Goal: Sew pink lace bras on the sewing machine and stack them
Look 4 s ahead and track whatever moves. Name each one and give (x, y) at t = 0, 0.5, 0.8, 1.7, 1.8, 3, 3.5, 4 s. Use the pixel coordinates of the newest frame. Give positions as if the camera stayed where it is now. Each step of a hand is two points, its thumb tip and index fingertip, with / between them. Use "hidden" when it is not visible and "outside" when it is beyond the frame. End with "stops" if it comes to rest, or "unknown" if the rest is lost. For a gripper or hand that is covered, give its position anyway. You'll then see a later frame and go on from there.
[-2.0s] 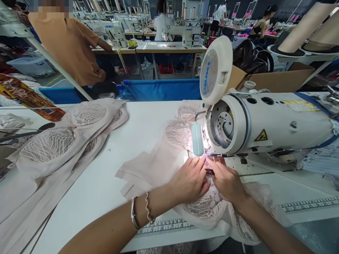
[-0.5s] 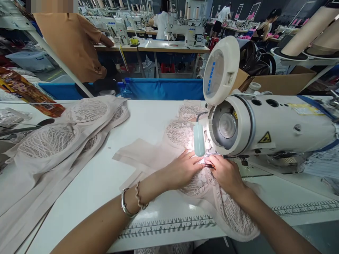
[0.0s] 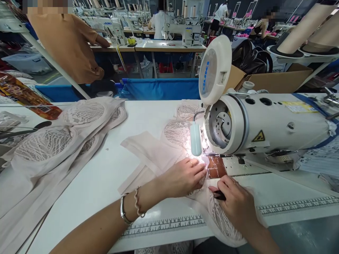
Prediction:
pink lace bra: (201, 189) (207, 184) (207, 179) (208, 172) (208, 174) (207, 168) (206, 166) (208, 170)
pink lace bra: (180, 127) (180, 127) (180, 127) (180, 127) (180, 127) (180, 127) (178, 124) (141, 117)
black thread snips: (219, 195) (218, 177) (217, 174) (223, 172) (224, 172) (220, 170) (238, 168) (178, 176)
left hand: (204, 182)/(206, 175) (207, 181)/(204, 177) (210, 186)/(202, 169) (209, 182)/(203, 165) (210, 181)/(204, 165) (206, 173)/(200, 162) (178, 128)/(173, 121) (113, 104)/(133, 100)
right hand: (214, 184)/(219, 194) (224, 176)/(206, 160) (224, 173)/(205, 159) unknown

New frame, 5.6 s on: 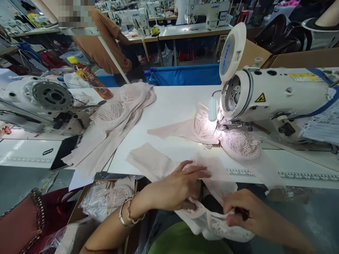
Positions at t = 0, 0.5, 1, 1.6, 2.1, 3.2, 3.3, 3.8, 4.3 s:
pink lace bra: (204, 217) (212, 233) (215, 230) (214, 227) (235, 223) (218, 194) (217, 195) (224, 208) (230, 203)
black thread snips: (241, 212) (239, 199) (239, 196) (245, 196) (257, 224) (255, 202) (256, 202) (243, 216) (254, 207)
left hand: (197, 207)/(193, 203) (198, 210)/(187, 197) (197, 221)/(184, 202) (198, 187)/(185, 186) (231, 220)/(229, 202) (197, 185)/(196, 186) (197, 185)/(196, 186) (226, 217)/(225, 210) (220, 199)/(217, 207)
right hand: (220, 217)/(230, 224) (230, 203)/(237, 212) (227, 198)/(237, 208) (239, 201)/(241, 209) (236, 216)/(241, 230) (238, 191)/(240, 193) (238, 191)/(237, 192) (228, 203)/(233, 216) (237, 198)/(240, 207)

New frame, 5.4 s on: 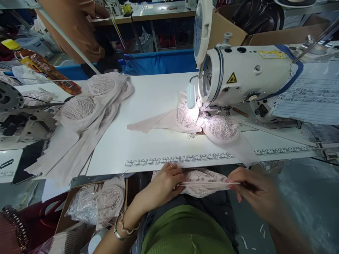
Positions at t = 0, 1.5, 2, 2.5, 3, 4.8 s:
pink lace bra: (202, 183) (197, 182) (209, 193) (210, 189) (209, 189) (170, 186)
black thread snips: (249, 187) (262, 175) (226, 190) (234, 176) (222, 183) (206, 179)
left hand: (183, 182)/(184, 185) (178, 177)/(173, 178) (208, 186)/(207, 194) (210, 180)/(209, 183) (210, 180)/(207, 185) (168, 181)/(167, 185)
right hand: (228, 180)/(228, 189) (236, 174)/(236, 178) (209, 185)/(211, 192) (220, 171)/(216, 181) (205, 177)/(205, 179) (202, 175)/(201, 177)

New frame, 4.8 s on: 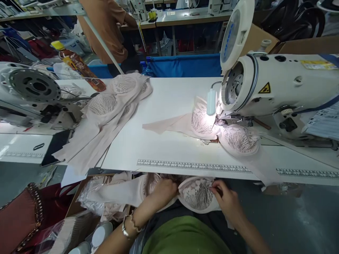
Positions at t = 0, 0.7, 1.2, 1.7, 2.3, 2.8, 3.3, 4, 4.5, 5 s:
pink lace bra: (218, 132) (219, 132) (216, 131) (214, 130) (214, 130) (215, 130) (211, 131) (206, 127) (204, 122) (203, 120)
pink lace bra: (179, 192) (184, 183) stops
black thread snips: (218, 190) (239, 128) (231, 136) (227, 137) (228, 133) (227, 137) (224, 138) (229, 142) stops
left hand: (176, 186)/(174, 190) (211, 135)/(213, 136) (208, 131)/(212, 131) (203, 125)/(209, 129) (209, 127)/(209, 131) (208, 132)/(214, 127) (204, 123)/(209, 128) (210, 131)/(214, 134) (208, 126)/(207, 132) (209, 127)/(209, 132)
right hand: (214, 186)/(212, 187) (235, 124)/(235, 125) (232, 132)/(219, 127) (234, 131)/(217, 126) (227, 132)/(223, 133) (231, 134)/(216, 125) (229, 131)/(215, 126) (235, 134)/(216, 131) (229, 131)/(215, 128) (229, 130)/(216, 130)

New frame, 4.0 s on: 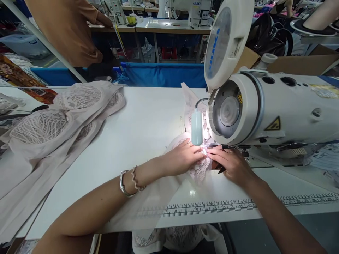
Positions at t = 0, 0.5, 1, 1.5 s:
pink lace bra: (193, 151) (190, 146) (188, 143) (187, 143)
left hand: (198, 158)/(203, 159) (195, 152)/(194, 158) stops
right hand: (226, 159)/(205, 155) (220, 157)/(203, 154) stops

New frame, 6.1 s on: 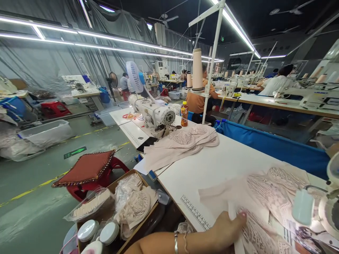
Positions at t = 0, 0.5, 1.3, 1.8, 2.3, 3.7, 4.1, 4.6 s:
pink lace bra: (260, 229) (252, 228) outside outside outside outside outside outside
left hand: (249, 216)/(247, 227) (245, 219)/(241, 221) outside outside outside/(297, 249) outside (276, 242)/(284, 251) outside

